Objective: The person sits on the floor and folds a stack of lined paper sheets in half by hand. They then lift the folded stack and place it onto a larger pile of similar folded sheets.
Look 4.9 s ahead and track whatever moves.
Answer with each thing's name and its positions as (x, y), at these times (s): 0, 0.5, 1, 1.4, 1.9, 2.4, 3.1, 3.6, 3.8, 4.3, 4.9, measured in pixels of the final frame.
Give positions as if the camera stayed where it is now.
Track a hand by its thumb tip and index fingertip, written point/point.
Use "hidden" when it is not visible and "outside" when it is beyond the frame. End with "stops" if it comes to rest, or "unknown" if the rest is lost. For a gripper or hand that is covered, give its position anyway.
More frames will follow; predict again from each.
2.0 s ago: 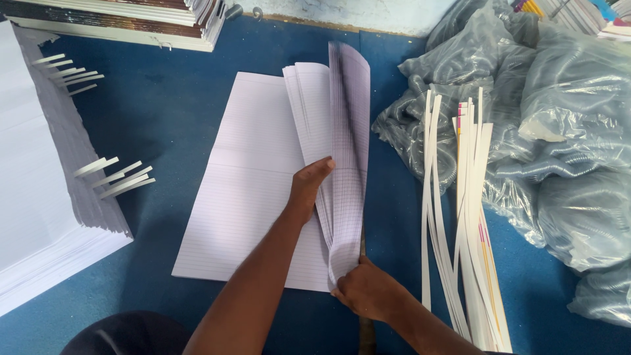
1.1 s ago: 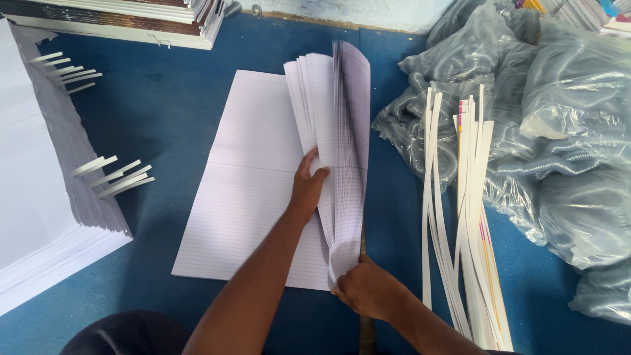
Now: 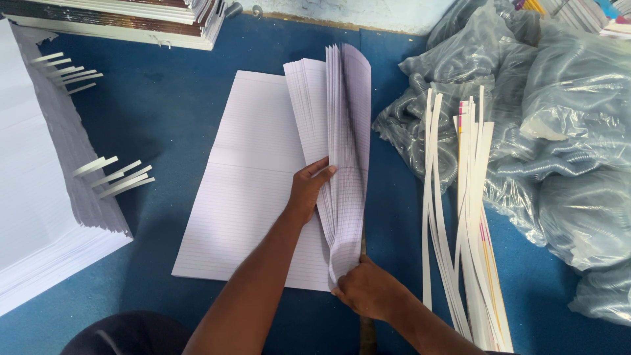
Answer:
left hand: (336, 169)/(333, 160) (334, 169)/(332, 161) (326, 172)/(319, 148) (334, 164)/(333, 161) (342, 169)/(334, 159) (338, 170)/(334, 161) (329, 174)/(332, 155) (344, 171)/(338, 163) stops

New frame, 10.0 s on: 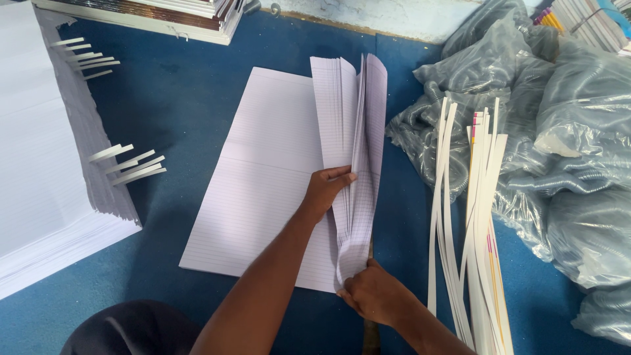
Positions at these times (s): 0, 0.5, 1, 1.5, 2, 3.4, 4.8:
left hand: (354, 176)/(352, 170) (349, 177)/(344, 151) (348, 176)/(358, 166) (362, 175)/(356, 165) (358, 174)/(353, 167) (363, 175)/(359, 169) (358, 175)/(353, 168)

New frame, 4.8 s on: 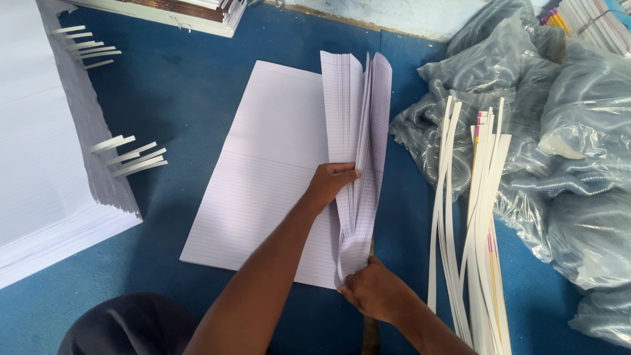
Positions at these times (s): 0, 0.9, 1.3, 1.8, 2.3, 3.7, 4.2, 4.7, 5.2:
left hand: (360, 174)/(356, 167) (354, 175)/(352, 148) (358, 173)/(362, 169) (364, 173)/(361, 168) (362, 173)/(361, 179) (366, 170)/(363, 170) (360, 170)/(360, 173) (361, 171)/(360, 177) (357, 174)/(351, 177)

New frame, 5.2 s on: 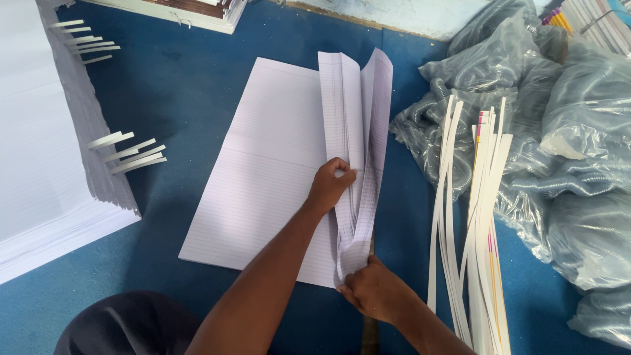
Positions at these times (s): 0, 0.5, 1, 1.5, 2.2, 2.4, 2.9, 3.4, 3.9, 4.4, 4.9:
left hand: (356, 173)/(350, 177) (350, 175)/(360, 166) (369, 175)/(359, 166) (366, 175)/(361, 166) (362, 175)/(357, 165) (357, 175)/(351, 152) (359, 174)/(362, 170) (367, 177)/(361, 170) (364, 177)/(359, 169) (354, 176)/(363, 173) (364, 176)/(362, 174)

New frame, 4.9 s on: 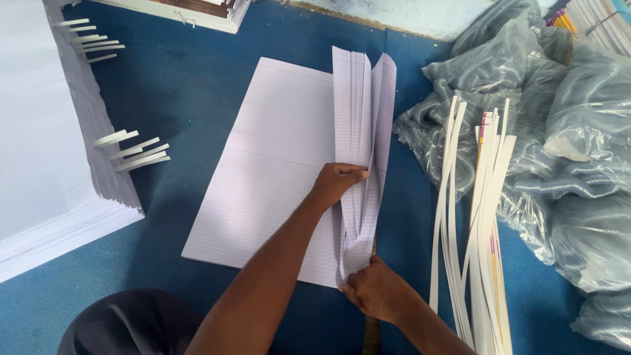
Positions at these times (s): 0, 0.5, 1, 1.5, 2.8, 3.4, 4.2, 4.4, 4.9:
stack of lined paper sheets: (301, 163) (303, 163) (305, 164) (303, 165) (305, 166) (312, 167) (323, 174) (326, 173) (320, 176)
left hand: (368, 175)/(366, 174) (365, 177)/(364, 178) (365, 175)/(364, 178) (363, 174)/(362, 178) (388, 179)/(344, 145) (371, 163)/(340, 148) (366, 272)/(362, 313) (314, 246)/(333, 280) (212, 227)/(210, 227)
right hand: (341, 291)/(362, 302) (344, 287)/(364, 297) (353, 284)/(387, 292) (377, 255)/(390, 266) (345, 254)/(364, 233) (376, 242)/(382, 238) (391, 243)/(386, 236) (392, 241)/(390, 234) (389, 245)/(386, 241)

